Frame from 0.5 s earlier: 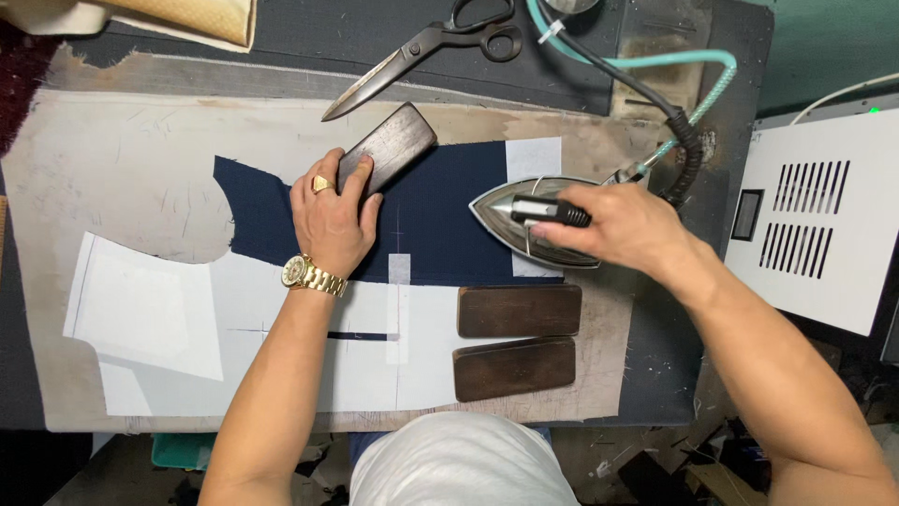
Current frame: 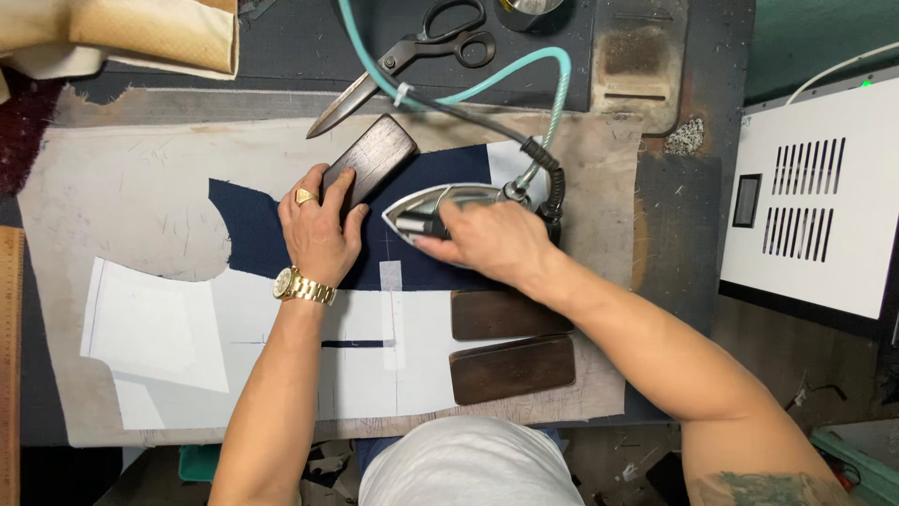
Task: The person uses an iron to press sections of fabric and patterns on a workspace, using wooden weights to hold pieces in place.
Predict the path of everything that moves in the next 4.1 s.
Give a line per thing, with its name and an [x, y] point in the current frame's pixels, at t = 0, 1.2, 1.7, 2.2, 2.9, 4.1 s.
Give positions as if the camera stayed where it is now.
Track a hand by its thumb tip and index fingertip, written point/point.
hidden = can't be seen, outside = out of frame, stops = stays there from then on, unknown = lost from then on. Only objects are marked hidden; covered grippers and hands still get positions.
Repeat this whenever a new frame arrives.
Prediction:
steam iron with black handle: [461, 225] [643, 225] [660, 239] stops
dark wooden weight block: [368, 163] [463, 136] [313, 259] [275, 365] stops
dark wooden weight block: [510, 313] [510, 313] [515, 313] [541, 336] [606, 348] [602, 352]
dark wooden weight block: [511, 370] [511, 370] [511, 370] [520, 387] [467, 386] [347, 371]
left hand: [363, 208]/[351, 175] [439, 174]/[450, 139] [331, 294]/[305, 272] [398, 381]/[397, 364] [467, 415]/[480, 383] [365, 398]/[346, 377]
right hand: [421, 248]/[453, 225] [645, 198]/[673, 224] [523, 328]/[527, 314] [536, 373]/[547, 354] [608, 371]/[626, 361] [583, 381]/[603, 348]

